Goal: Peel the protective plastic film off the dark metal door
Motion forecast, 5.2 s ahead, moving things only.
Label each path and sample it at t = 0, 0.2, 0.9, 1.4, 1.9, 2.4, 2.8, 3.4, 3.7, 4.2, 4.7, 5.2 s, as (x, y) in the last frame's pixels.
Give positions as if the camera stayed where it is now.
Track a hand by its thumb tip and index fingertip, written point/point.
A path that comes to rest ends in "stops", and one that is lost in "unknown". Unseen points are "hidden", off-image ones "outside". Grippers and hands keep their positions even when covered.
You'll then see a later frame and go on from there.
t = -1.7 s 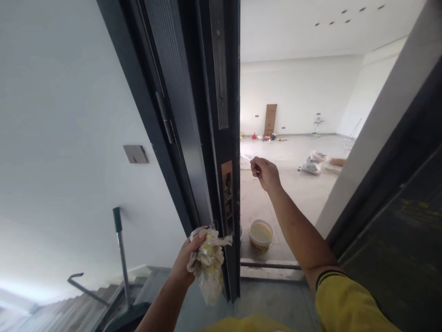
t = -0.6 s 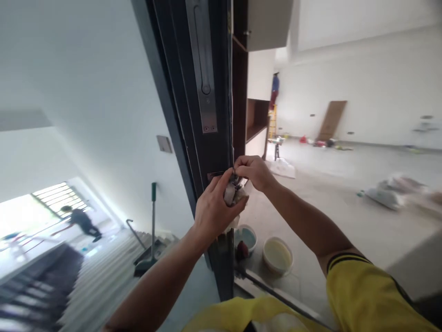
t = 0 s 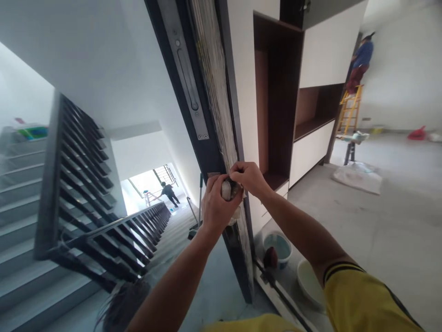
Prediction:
crumpled wad of plastic film: (231, 196) (231, 198) (228, 207) (236, 220) (237, 247) (231, 259) (227, 260) (225, 262) (217, 251) (229, 221) (227, 226) (226, 219)
clear protective film with yellow print: (223, 129) (222, 130) (225, 140) hidden hidden hidden hidden hidden hidden hidden hidden hidden
left hand: (238, 190)/(229, 176) (239, 192)/(229, 176) (239, 205)/(229, 181) (245, 218)/(237, 207) (249, 249)/(240, 235) (239, 251)/(232, 237) (237, 252)/(229, 237) (232, 254)/(225, 239) (226, 245)/(219, 235) (234, 219)/(234, 206) (234, 225)/(230, 215) (234, 221)/(227, 201)
right hand: (231, 175)/(232, 177) (226, 168)/(231, 174) (230, 186)/(239, 192) (237, 190)/(234, 185) (235, 200)/(227, 192) (232, 199)/(234, 201) (235, 196)/(228, 195) (227, 196)/(233, 197) (238, 196)/(237, 199) (236, 219)/(234, 224) (233, 200)/(230, 198) (233, 200)/(233, 202)

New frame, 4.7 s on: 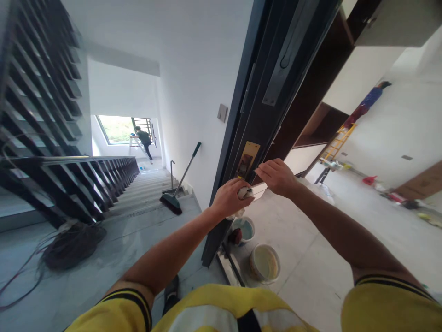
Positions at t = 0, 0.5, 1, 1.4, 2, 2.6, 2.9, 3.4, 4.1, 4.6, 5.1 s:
crumpled wad of plastic film: (244, 196) (246, 190) (253, 189) (254, 192) (253, 197) (252, 197) (252, 198) (253, 197) (253, 192) (246, 192) (198, 197)
dark metal door: (258, 130) (258, 130) (258, 130) (258, 130) (258, 130) (258, 130) (258, 130) (258, 130) (258, 130) (263, 126) (241, 116)
clear protective film with yellow print: hidden hidden hidden hidden hidden hidden hidden hidden (292, 123) (287, 104) (241, 106)
left hand: (252, 197)/(249, 188) (253, 194)/(252, 175) (258, 184)/(256, 178) (260, 180)/(257, 183) (259, 181)/(257, 184) (257, 181)/(255, 184) (257, 181)/(256, 184) (259, 181)/(257, 184) (261, 181)/(259, 182) (254, 185)/(253, 187) (205, 185)/(201, 188)
right hand: (259, 175)/(254, 173) (259, 176)/(257, 178) (259, 180)/(255, 181) (281, 128)/(281, 130) (292, 119)/(291, 130) (284, 116)/(287, 125) (295, 115)/(298, 127) (278, 124)/(282, 132) (300, 126)/(292, 135) (281, 126)/(277, 138) (208, 112)/(212, 119)

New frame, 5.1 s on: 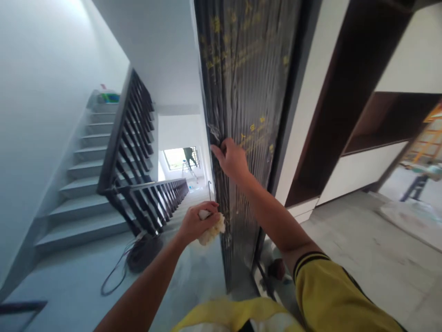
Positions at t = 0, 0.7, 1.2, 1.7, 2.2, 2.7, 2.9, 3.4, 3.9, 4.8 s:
crumpled wad of plastic film: (211, 227) (188, 172) (191, 164) (185, 169) (180, 159) (181, 156) (184, 156) (190, 189) (200, 192) (204, 190)
dark metal door: (245, 143) (225, 137) (216, 141) stops
clear protective film with yellow print: (245, 134) (223, 129) (214, 119) (215, 120) (215, 120) (220, 126) (223, 134) (218, 138) (222, 139) (224, 140)
left hand: (218, 215)/(216, 216) (190, 158)/(188, 160) (191, 146)/(191, 142) (184, 141)/(188, 146) (187, 139)/(187, 141) (191, 135)/(186, 140) (193, 135)/(188, 140) (199, 177)/(202, 169) (202, 181)/(206, 180) (212, 174)/(212, 175)
right hand: (214, 147)/(220, 150) (189, 134)/(193, 137) (186, 139)/(184, 138) (190, 140)/(192, 142) (187, 144)/(190, 142) (202, 161)/(207, 162) (206, 175)/(210, 175) (197, 190)/(202, 190) (211, 164)/(210, 164) (214, 170)/(217, 171)

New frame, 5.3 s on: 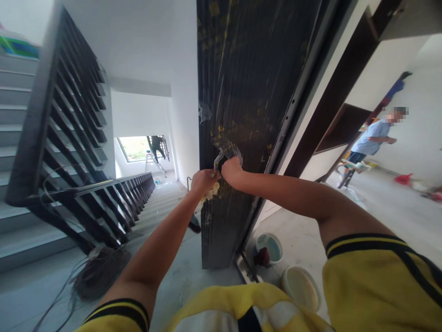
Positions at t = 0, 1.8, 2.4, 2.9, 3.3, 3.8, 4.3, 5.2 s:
crumpled wad of plastic film: (210, 192) (208, 192) (219, 195) (217, 187) (218, 187) (213, 183) (208, 180) (201, 175)
dark metal door: (238, 138) (238, 138) (238, 138) (238, 138) (238, 138) (238, 138) (231, 122) (227, 133)
clear protective film with yellow print: (236, 136) (239, 131) (238, 132) (239, 136) (235, 137) (236, 134) (237, 126) (240, 135)
left hand: (219, 174)/(216, 174) (217, 175)/(216, 174) (238, 174)/(231, 166) (235, 171)/(234, 172) (235, 170)/(233, 171) (231, 167)/(230, 168) unknown

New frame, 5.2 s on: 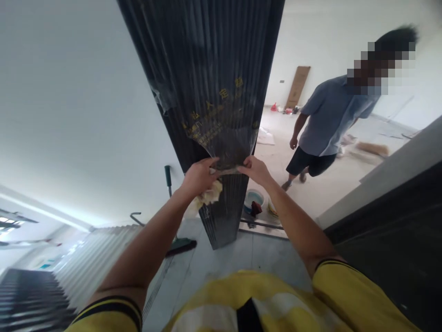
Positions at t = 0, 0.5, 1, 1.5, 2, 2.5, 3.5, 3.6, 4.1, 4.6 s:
crumpled wad of plastic film: (206, 196) (196, 197) (193, 201) (201, 213) (172, 222) (173, 207) (176, 218) (172, 218) (179, 219) (180, 218)
dark metal door: (218, 125) (215, 126) (218, 132) (218, 132) (220, 132) (224, 128) (228, 133) (223, 128) (216, 126) (216, 133)
clear protective film with yellow print: (220, 120) (218, 121) (223, 124) (223, 125) (225, 128) (229, 127) (233, 131) (229, 129) (216, 125) (218, 133)
left hand: (217, 171)/(217, 160) (202, 182)/(206, 181) (198, 183)/(202, 182) (201, 195)/(203, 196) (187, 189)/(179, 179) (183, 186)/(185, 190) (186, 194)/(188, 191) (187, 195)/(191, 193) (185, 196)/(189, 196) (187, 195)/(188, 197)
right hand: (239, 169)/(243, 165) (238, 178)/(238, 176) (236, 181)/(237, 175) unknown

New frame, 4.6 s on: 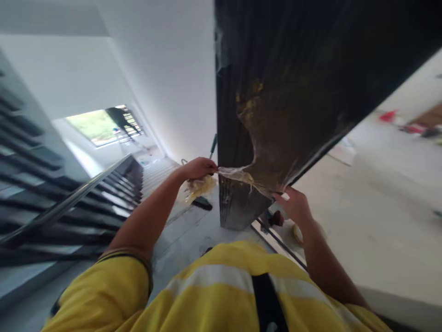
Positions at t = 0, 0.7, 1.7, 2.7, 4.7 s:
dark metal door: (276, 120) (265, 116) (251, 120) (248, 119) (267, 125)
clear protective film with yellow print: (280, 120) (265, 116) (251, 120) (248, 119) (275, 125)
left hand: (215, 171)/(215, 172) (214, 171)/(212, 172) (210, 170)/(210, 171) (207, 171)/(204, 168) (216, 170)/(215, 170)
right hand: (273, 194)/(274, 189) (283, 188)/(285, 190) (289, 185)/(286, 183) (302, 189)/(301, 188) (247, 199)/(253, 193)

